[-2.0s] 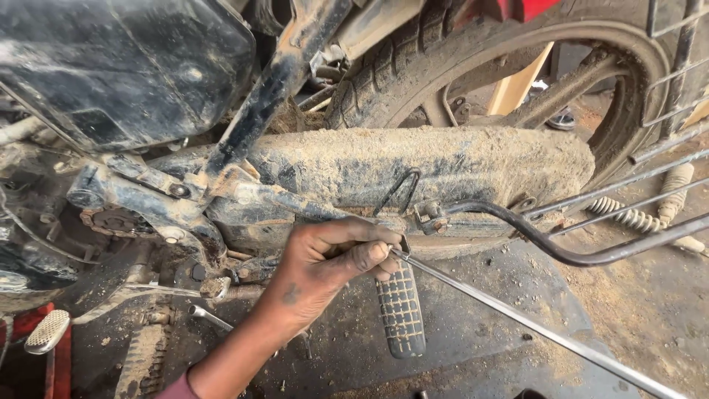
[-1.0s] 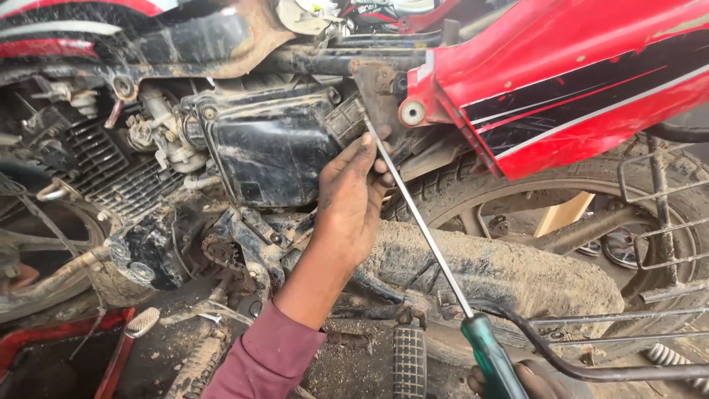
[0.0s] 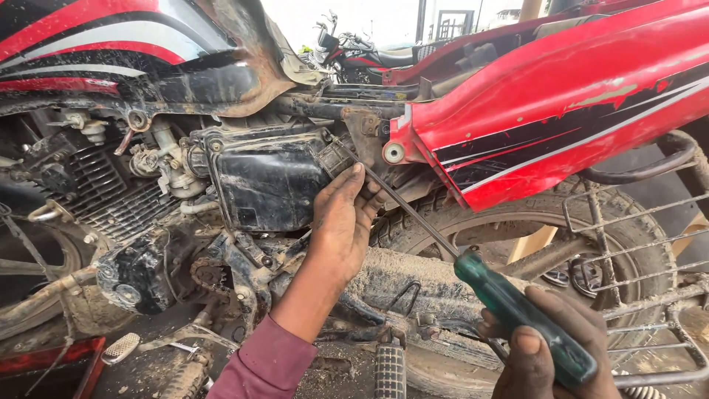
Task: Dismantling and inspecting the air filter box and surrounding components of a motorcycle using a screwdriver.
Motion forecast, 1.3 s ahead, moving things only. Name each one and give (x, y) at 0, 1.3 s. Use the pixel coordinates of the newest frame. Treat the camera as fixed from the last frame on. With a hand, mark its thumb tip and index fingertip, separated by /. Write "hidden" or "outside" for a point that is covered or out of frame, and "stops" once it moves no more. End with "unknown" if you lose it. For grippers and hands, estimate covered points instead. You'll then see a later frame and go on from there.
long green-handled screwdriver: (465, 264) (447, 233)
left hand: (359, 167)/(371, 163) (345, 160)/(365, 155)
right hand: (537, 331)/(545, 297) (472, 278)/(504, 245)

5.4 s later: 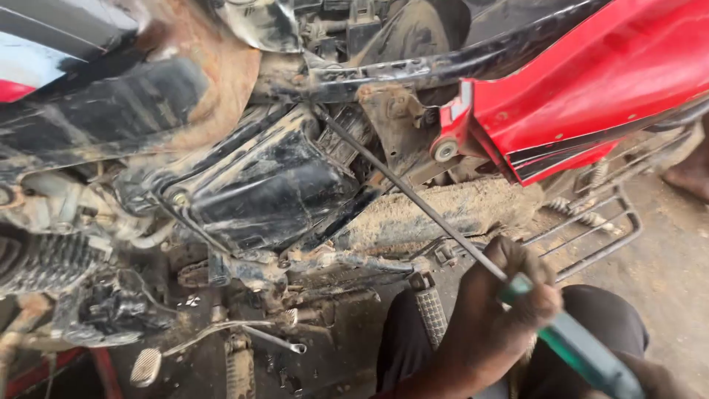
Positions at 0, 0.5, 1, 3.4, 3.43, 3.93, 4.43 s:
long green-handled screwdriver: (490, 266) (489, 273) (493, 268) (449, 256) (449, 256) (457, 242) (520, 252)
left hand: (554, 303)/(532, 290) (560, 314)/(538, 302) (579, 355)/(551, 283) (403, 288)/(382, 263) (429, 312)/(413, 290) (630, 270)/(597, 277) (639, 284)/(651, 286)

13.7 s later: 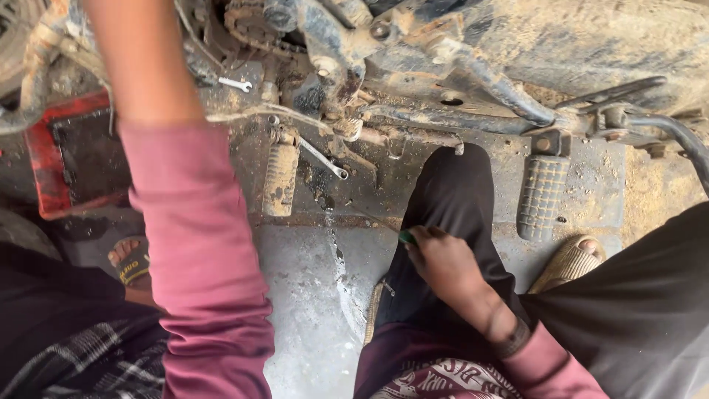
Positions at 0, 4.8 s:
long green-handled screwdriver: (401, 234) (556, 254)

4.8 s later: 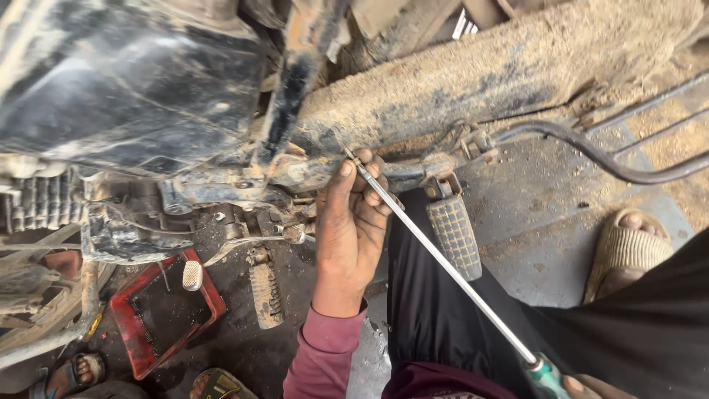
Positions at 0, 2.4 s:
long green-handled screwdriver: (468, 290) (453, 161)
left hand: (346, 168)/(364, 158) (325, 91)/(331, 90)

